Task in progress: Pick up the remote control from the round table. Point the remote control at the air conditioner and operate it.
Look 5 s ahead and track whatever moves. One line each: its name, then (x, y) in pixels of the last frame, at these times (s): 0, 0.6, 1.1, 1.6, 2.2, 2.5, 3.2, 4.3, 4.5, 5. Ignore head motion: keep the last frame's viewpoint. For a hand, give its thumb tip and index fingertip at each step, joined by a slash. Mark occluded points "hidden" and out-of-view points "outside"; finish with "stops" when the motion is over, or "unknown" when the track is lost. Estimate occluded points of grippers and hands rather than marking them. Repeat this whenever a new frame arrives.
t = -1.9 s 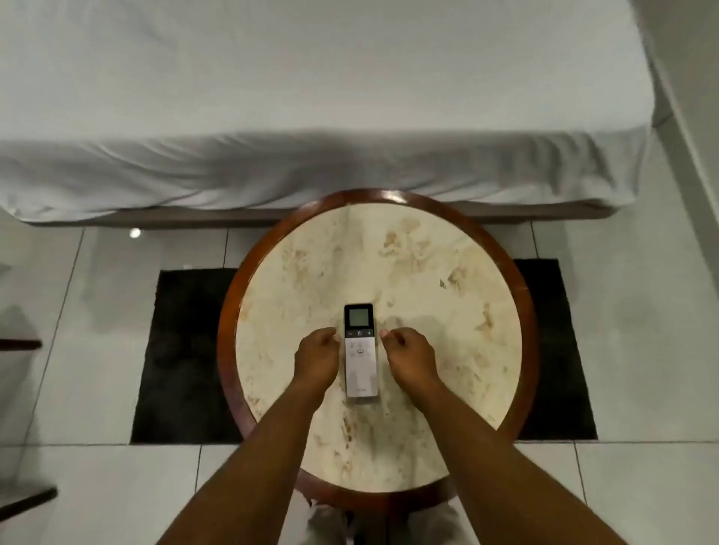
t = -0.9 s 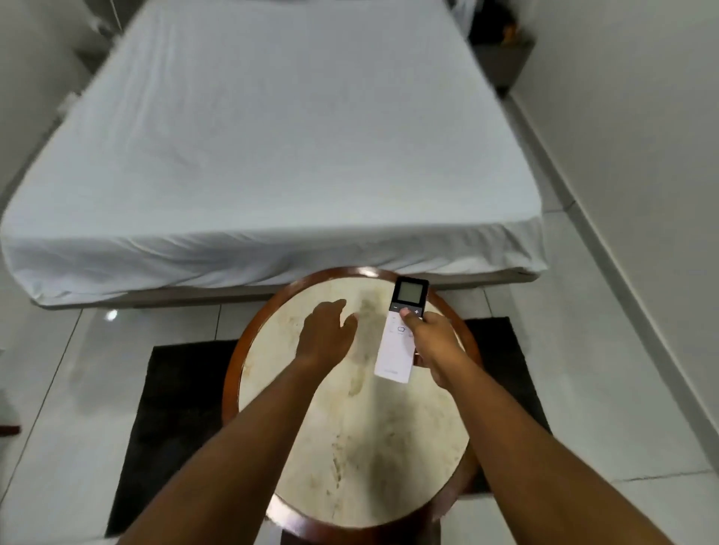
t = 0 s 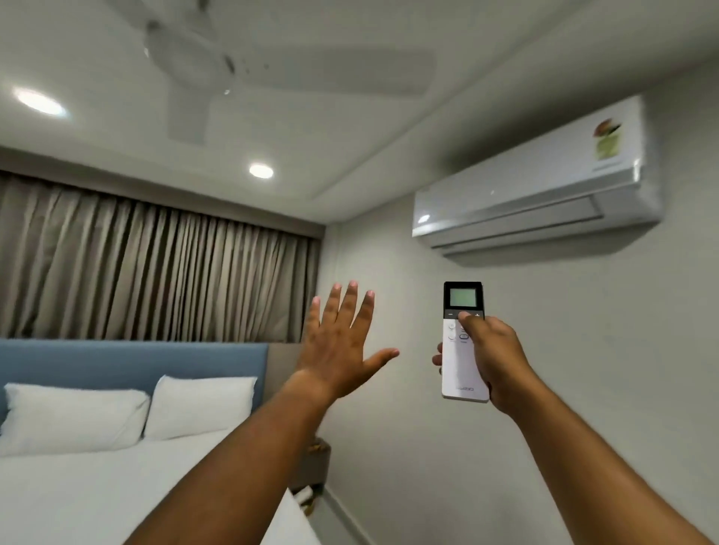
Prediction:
white and black AC remote control: (464, 340) (561, 295) (592, 282) (599, 282) (600, 283) (595, 283) (599, 288) (611, 286) stops
left hand: (397, 343)/(369, 283) (475, 286)/(434, 224) (506, 276)/(457, 211) (521, 278)/(468, 209) (529, 277)/(476, 209) (525, 282)/(474, 215) (522, 283)/(471, 218) (520, 286)/(466, 222) stops
right hand: (468, 314)/(459, 325) (558, 265)/(550, 283) (586, 249)/(573, 267) (610, 260)/(567, 277) (592, 261)/(584, 262) (590, 261)/(581, 267) (593, 267)/(583, 273) (607, 263)/(595, 268) stops

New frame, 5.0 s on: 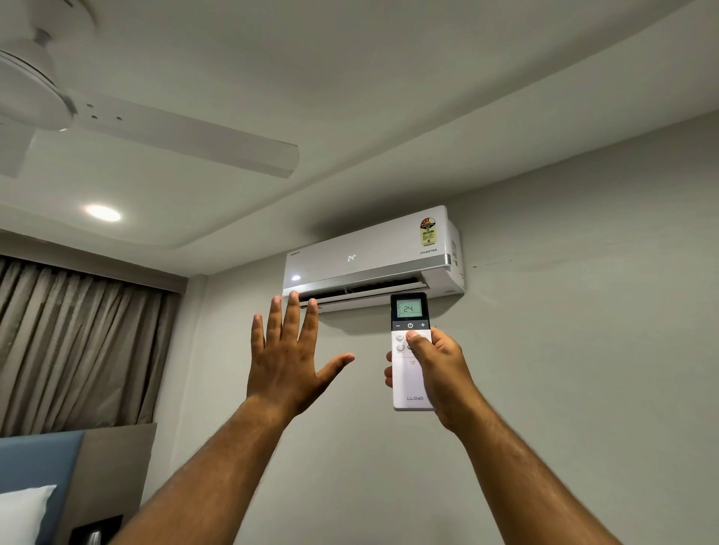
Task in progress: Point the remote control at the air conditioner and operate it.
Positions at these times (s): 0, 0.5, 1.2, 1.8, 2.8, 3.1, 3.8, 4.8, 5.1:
left hand: (347, 353)/(308, 299) (346, 358)/(309, 304) (342, 361)/(304, 306) (337, 361)/(300, 308) (336, 358)/(297, 302) stops

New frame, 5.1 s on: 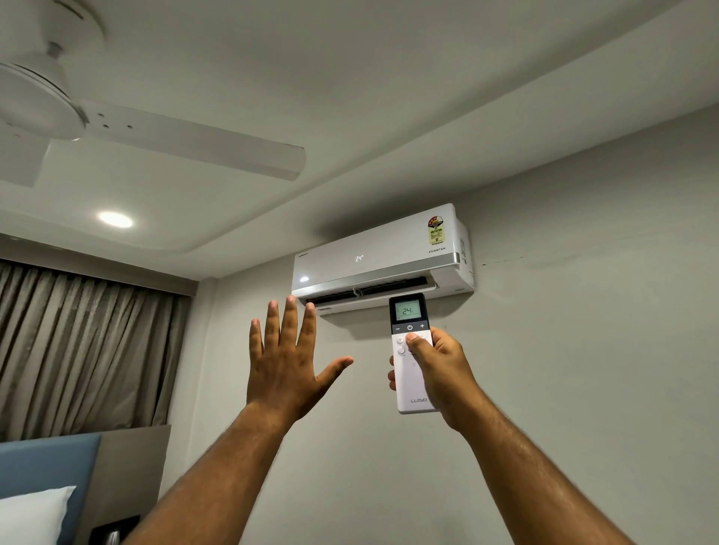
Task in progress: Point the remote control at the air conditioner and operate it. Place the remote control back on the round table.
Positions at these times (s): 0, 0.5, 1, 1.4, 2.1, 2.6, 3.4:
white and black AC remote control: (412, 353) (412, 353) (407, 355) (395, 361) (167, 529) outside hidden
left hand: (346, 358)/(304, 302) (346, 358)/(304, 303) (339, 359)/(299, 305) (333, 362)/(293, 308) (131, 523)/(147, 523) outside unknown
right hand: (411, 334)/(406, 340) (409, 335)/(405, 341) (405, 338)/(400, 344) (397, 344)/(390, 353) (168, 513)/(152, 518) outside unknown

